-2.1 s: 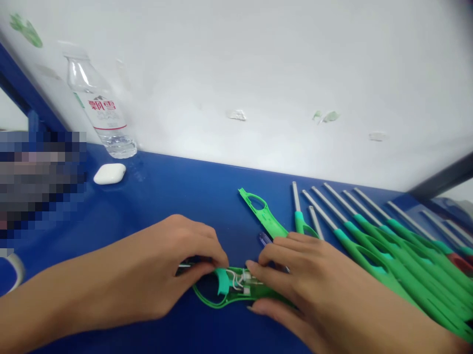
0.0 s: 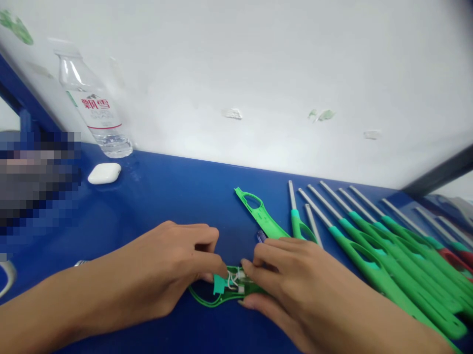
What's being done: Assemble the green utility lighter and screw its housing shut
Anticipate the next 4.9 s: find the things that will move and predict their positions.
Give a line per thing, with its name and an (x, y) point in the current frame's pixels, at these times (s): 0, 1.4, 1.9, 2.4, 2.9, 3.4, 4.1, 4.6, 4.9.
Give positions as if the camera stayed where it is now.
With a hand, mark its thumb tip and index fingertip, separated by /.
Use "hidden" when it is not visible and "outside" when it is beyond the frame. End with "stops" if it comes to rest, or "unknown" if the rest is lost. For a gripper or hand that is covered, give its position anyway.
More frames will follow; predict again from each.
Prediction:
left hand: (197, 256)/(215, 292) (216, 280)/(215, 292) (199, 275)/(229, 292) (188, 272)/(218, 298) (194, 274)/(218, 297) (190, 272)/(210, 296) (192, 269)/(207, 292) stops
right hand: (243, 299)/(245, 288) (242, 300)/(253, 294) (242, 302)/(255, 296) (244, 302)/(257, 296) (237, 309)/(246, 287) (236, 284)/(242, 290) (239, 282)/(246, 288) (240, 282)/(248, 292) (240, 282)/(247, 292)

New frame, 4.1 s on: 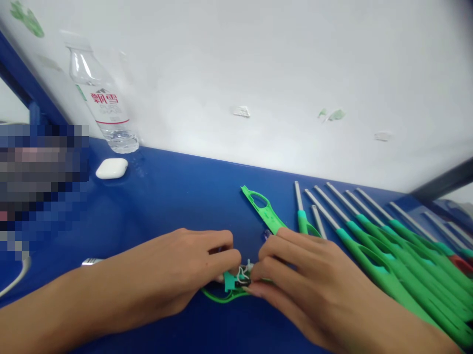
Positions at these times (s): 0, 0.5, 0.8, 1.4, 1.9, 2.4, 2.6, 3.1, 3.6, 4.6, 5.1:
left hand: (199, 266)/(215, 289) (195, 268)/(214, 288) (196, 267)/(214, 289) (196, 268)/(215, 291) (196, 272)/(223, 296) (209, 265)/(219, 303) (201, 270)/(219, 300) (200, 268)/(225, 301) (199, 272)/(227, 303) (215, 262)/(234, 281) (209, 262)/(223, 295)
right hand: (250, 280)/(255, 287) (250, 280)/(257, 291) (251, 281)/(255, 291) (248, 282)/(251, 294) (248, 284)/(263, 307) (248, 285)/(258, 302) (249, 288)/(259, 303) (252, 280)/(263, 305) (261, 287)/(260, 313) (260, 276)/(270, 281) (262, 290)/(267, 299)

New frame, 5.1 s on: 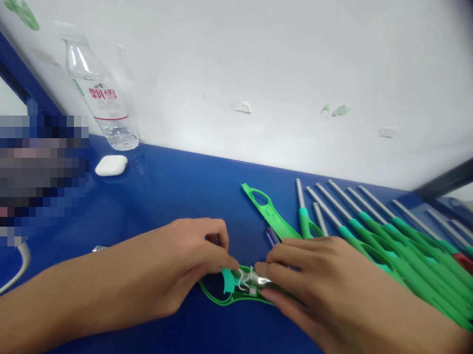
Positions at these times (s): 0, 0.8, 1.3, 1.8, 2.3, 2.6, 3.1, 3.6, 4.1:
green utility lighter with metal nozzle: (231, 281) (230, 281) (231, 281) (231, 282) (231, 282) (231, 283) (232, 290) (231, 294) (233, 287)
left hand: (210, 259)/(223, 292) (216, 255)/(230, 275) (214, 254)/(219, 280) (199, 265)/(214, 294) (198, 266)/(214, 293) (193, 271)/(216, 294) (191, 275)/(245, 283) (203, 278)/(244, 299) (209, 264)/(257, 272)
right hand: (263, 288)/(268, 296) (264, 289)/(272, 302) (264, 287)/(270, 300) (266, 284)/(273, 296) (285, 279)/(271, 290) (278, 276)/(267, 285) (275, 283)/(270, 294) (274, 294)/(268, 295) (276, 238)/(279, 237)

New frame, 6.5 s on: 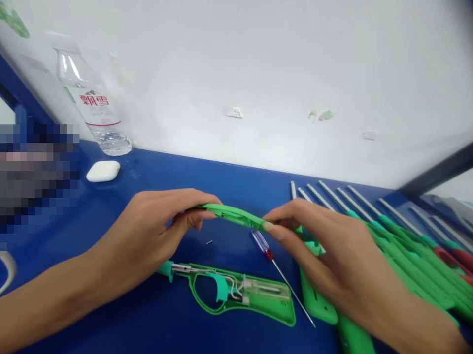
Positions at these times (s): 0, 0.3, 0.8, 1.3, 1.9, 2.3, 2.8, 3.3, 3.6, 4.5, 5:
green utility lighter with metal nozzle: (222, 288) (222, 288) (222, 288) (221, 290) (220, 290) (220, 290) (219, 290) (221, 287) (229, 259) (244, 236) (252, 236)
green lighter housing cover: (238, 216) (254, 235) (245, 272) (238, 291) (236, 291) (235, 290) (235, 291) (237, 283) (243, 257) (258, 238) (265, 239)
left hand: (207, 208)/(220, 213) (199, 226)/(229, 217) (207, 254)/(217, 252) (208, 263)/(207, 287) (207, 260)/(206, 280) (207, 262)/(210, 278) (203, 264)/(207, 286) (202, 266)/(202, 274) (209, 242)/(214, 250) unknown
right hand: (268, 223)/(265, 232) (260, 241)/(244, 234) (248, 288)/(251, 274) (245, 312)/(251, 297) (239, 310)/(248, 293) (237, 329)/(247, 292) (239, 312)/(245, 296) (239, 298)/(249, 281) (246, 268)/(249, 266) (249, 251)/(269, 244) (265, 251)/(274, 244)

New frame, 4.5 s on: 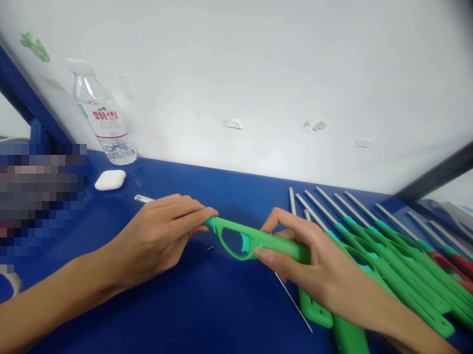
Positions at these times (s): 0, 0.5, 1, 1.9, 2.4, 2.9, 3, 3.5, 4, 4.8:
green utility lighter with metal nozzle: (245, 241) (251, 241) (251, 237) (274, 217) (260, 221) (231, 251) (220, 265) (221, 273) stops
green lighter housing cover: (257, 243) (264, 244) (270, 243) (288, 229) (276, 231) hidden hidden hidden hidden hidden
screwdriver with purple and red handle: (279, 279) (279, 279) (279, 279) (279, 279) (279, 279) (279, 279) (279, 279) (279, 279) (273, 245) (294, 228)
small metal screw: (211, 248) (211, 248) (211, 248) hidden hidden hidden hidden hidden hidden (233, 250)
right hand: (249, 255)/(268, 248) (263, 254)/(273, 249) (306, 286)/(245, 217) (310, 265)/(306, 244) (296, 266)/(265, 223) (257, 298)/(217, 246) (242, 306)/(206, 262) (260, 235)/(260, 235) (260, 228)/(268, 240) (293, 226)/(335, 204)

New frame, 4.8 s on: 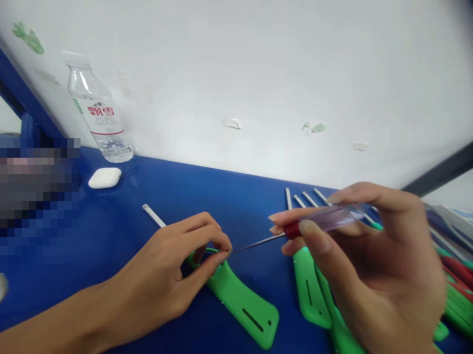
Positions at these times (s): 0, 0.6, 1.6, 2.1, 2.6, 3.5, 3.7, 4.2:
green utility lighter with metal nozzle: (220, 279) (220, 279) (220, 279) (211, 269) (202, 259) (198, 256) (191, 252) (190, 252)
small metal screw: (230, 252) (235, 260) hidden hidden hidden hidden hidden hidden
right hand: (292, 228)/(336, 205) (288, 240)/(334, 209) (270, 300)/(283, 292) (277, 288)/(294, 259) (272, 289)/(282, 249) (281, 262)/(250, 247) (268, 268)/(252, 243) (281, 256)/(254, 226)

